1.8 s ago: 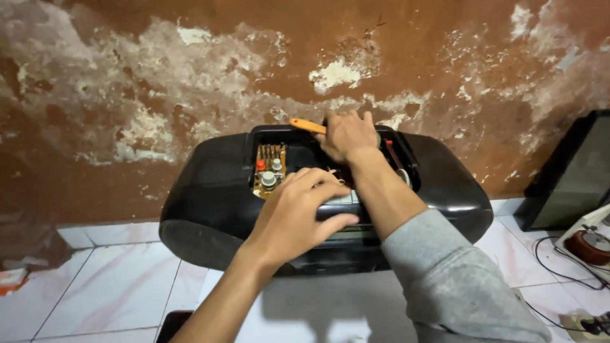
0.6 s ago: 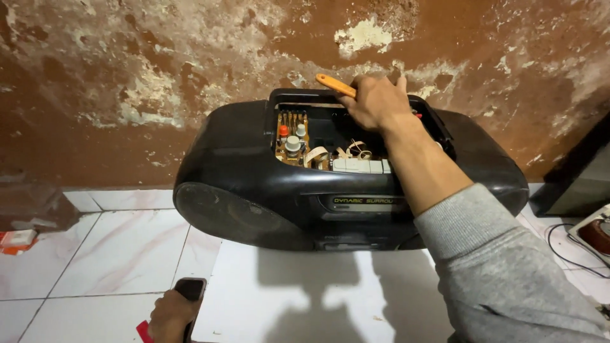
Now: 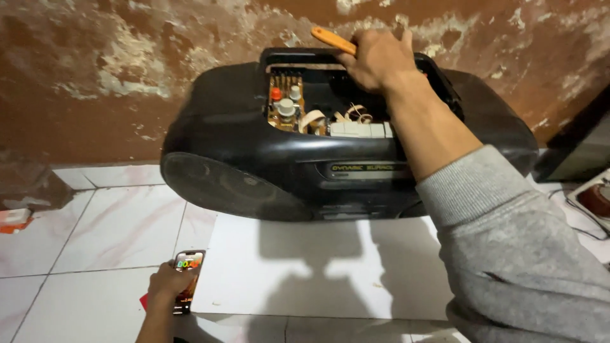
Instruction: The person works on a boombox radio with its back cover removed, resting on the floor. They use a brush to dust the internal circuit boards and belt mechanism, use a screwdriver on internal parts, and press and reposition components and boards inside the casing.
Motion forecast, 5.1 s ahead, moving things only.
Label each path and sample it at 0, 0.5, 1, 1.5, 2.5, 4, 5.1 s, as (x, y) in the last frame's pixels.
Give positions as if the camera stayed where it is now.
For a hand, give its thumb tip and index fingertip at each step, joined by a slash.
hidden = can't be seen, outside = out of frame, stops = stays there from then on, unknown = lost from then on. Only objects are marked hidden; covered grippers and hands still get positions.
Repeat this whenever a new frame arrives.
black boombox radio: (345, 141) (341, 143) (349, 146) (343, 147) (336, 135) (323, 134) (348, 134)
orange-handled brush: (348, 47) (348, 48) (351, 50) (349, 54) (365, 41) (328, 74) (334, 70)
left hand: (199, 272)/(175, 269) (143, 248)/(116, 239) (299, 29)/(288, 13) (307, 30)/(284, 54) (311, 25)/(279, 47) (300, 18)/(272, 38) (310, 20)/(277, 47)
right hand: (341, 57)/(360, 57) (344, 60)/(361, 56) (349, 58)/(364, 51) (348, 59)/(366, 48) (358, 53)/(365, 39) (318, 81)/(304, 66) (314, 74)/(319, 63)

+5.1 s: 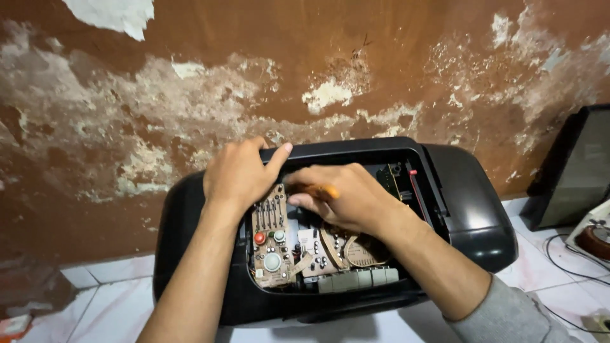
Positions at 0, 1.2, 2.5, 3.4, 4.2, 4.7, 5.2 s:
orange-handled brush: (312, 189) (330, 209) (322, 187) (316, 182) (343, 158) stops
left hand: (288, 146)/(264, 164) (290, 145)/(267, 165) (289, 144)/(266, 159) (286, 147)/(262, 161) (284, 150)/(262, 162) (272, 145)/(266, 159) (270, 146)/(267, 158)
right hand: (295, 195)/(299, 183) (315, 214)/(319, 209) (313, 197)/(324, 185) (312, 181)/(313, 172) (348, 168)/(333, 128) (345, 170)/(336, 142) (343, 167)/(333, 144)

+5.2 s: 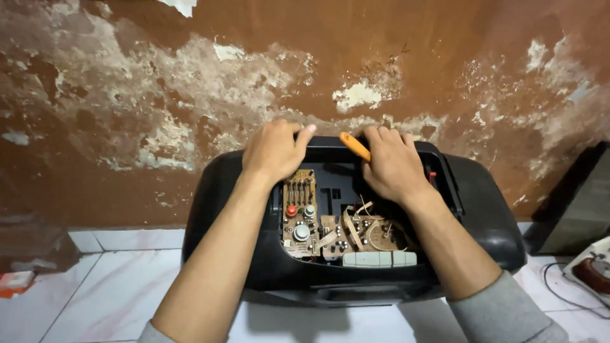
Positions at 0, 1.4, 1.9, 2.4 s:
black boombox radio: (351, 223) (340, 224) (343, 230) (333, 224)
left hand: (309, 134)/(300, 146) (316, 144)/(306, 146) stops

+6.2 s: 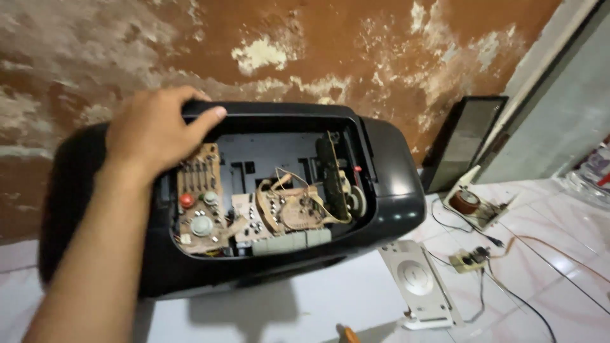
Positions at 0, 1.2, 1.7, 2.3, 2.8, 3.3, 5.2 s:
orange-handled brush: hidden hidden hidden (379, 287) (325, 315) (310, 316) hidden
left hand: (219, 115)/(200, 105) (220, 118)/(208, 111) (215, 113)/(199, 104) (220, 118)/(201, 103) (229, 122)/(206, 103) stops

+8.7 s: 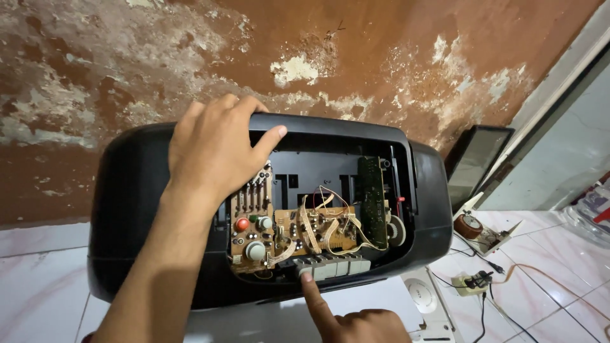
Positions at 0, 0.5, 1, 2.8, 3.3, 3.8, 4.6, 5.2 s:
black boombox radio: (276, 212) (277, 211) (279, 211) (281, 201) (286, 215) stops
orange-handled brush: hidden hidden (316, 338) hidden hidden hidden (378, 101) (359, 110)
left hand: (278, 128)/(254, 110) (278, 128)/(253, 109) (278, 129)/(252, 112) (259, 124)/(253, 109) (262, 135)/(250, 118) (275, 136)/(251, 117) (271, 133)/(252, 127) (265, 137)/(249, 127)
right hand: (328, 311)/(309, 271) (331, 319)/(326, 272) (323, 329)/(337, 266) unknown

